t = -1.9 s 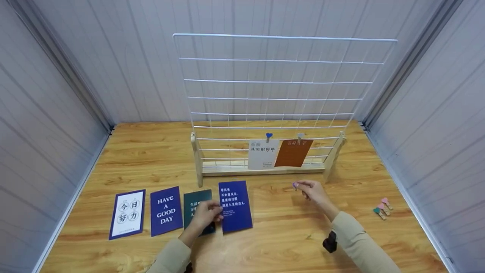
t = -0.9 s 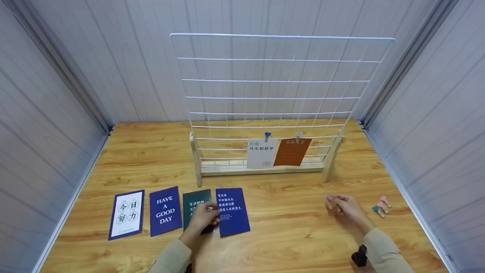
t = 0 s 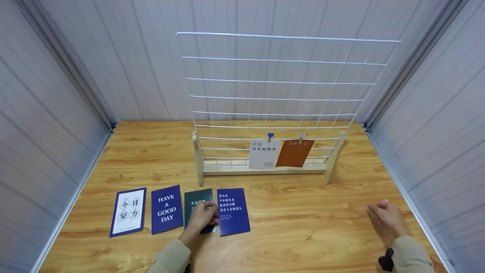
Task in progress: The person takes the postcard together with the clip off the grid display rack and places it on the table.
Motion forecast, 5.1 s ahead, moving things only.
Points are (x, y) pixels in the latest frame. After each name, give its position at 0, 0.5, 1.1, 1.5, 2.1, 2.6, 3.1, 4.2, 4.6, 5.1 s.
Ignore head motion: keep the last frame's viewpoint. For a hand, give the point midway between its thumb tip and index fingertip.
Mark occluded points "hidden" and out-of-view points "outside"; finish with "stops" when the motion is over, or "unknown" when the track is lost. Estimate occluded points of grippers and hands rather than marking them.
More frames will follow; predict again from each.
left hand: (214, 205) (213, 206) (214, 197) (217, 188) (225, 183) (230, 182) (237, 180) (244, 170) (245, 163) (248, 154)
right hand: (367, 205) (370, 209) (368, 204) (357, 192) (335, 185) (322, 182) (308, 179) (287, 163) (281, 155) (275, 143)

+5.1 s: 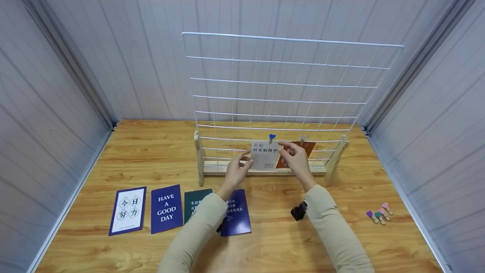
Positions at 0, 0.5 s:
right hand: (276, 145) (272, 135)

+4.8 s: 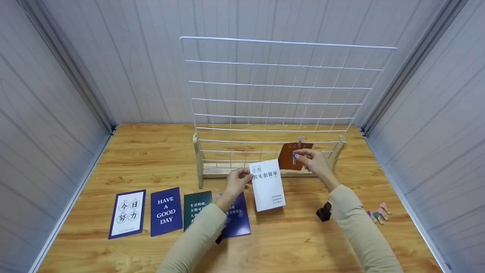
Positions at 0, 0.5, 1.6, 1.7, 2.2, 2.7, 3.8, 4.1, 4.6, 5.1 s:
white postcard with black text: (267, 185) (267, 193) (267, 205) stops
blue heart clip: (295, 158) (302, 164) (330, 188) (332, 190) (342, 198) (350, 203) (352, 205) stops
left hand: (250, 173) (250, 179) (251, 192) (251, 192) (251, 192) (251, 191) (250, 189) (248, 184) (248, 176) (256, 172)
right hand: (293, 153) (300, 160) (328, 185) (330, 187) (338, 195) (346, 199) (350, 201) (351, 189) (341, 175) (330, 165)

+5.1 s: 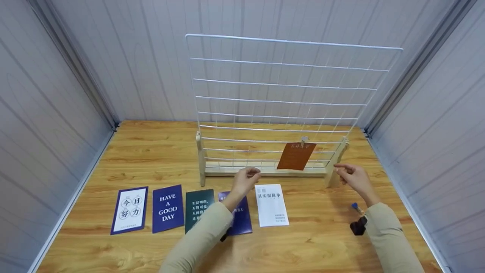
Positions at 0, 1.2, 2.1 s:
left hand: (258, 171) (272, 167) (280, 154)
right hand: (333, 166) (311, 153) (307, 139)

